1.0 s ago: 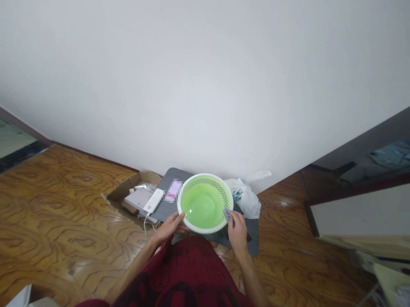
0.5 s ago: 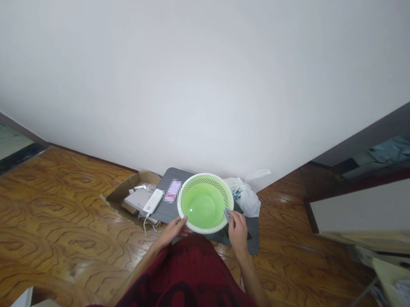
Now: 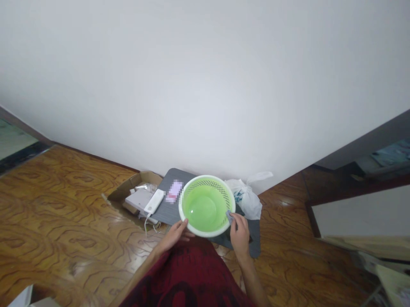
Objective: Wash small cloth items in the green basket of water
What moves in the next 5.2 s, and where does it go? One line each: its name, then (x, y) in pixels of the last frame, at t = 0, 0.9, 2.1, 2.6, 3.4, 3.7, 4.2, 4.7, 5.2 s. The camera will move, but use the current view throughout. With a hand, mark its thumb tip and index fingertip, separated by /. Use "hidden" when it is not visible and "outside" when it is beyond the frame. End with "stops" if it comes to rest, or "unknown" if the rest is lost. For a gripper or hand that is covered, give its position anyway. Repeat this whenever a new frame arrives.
small grey-blue cloth: (229, 217) (225, 223) (220, 226) (220, 223) (213, 228) (229, 219) (221, 221) (234, 198) (231, 217)
right hand: (235, 220)/(229, 215) (230, 226)/(224, 221) (226, 227)/(219, 223) (226, 222)/(218, 219) (218, 226)/(209, 228) (234, 218)/(227, 216) (228, 220)/(220, 220) (238, 198)/(232, 195) (235, 217)/(229, 215)

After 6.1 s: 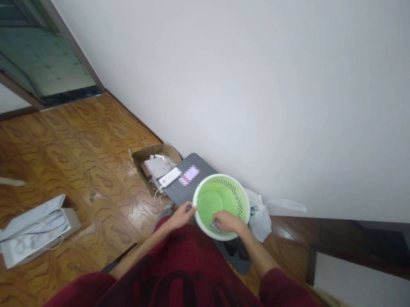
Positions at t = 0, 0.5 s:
small grey-blue cloth: (217, 225) (206, 221)
right hand: (218, 223)/(212, 225) (197, 207)/(203, 209)

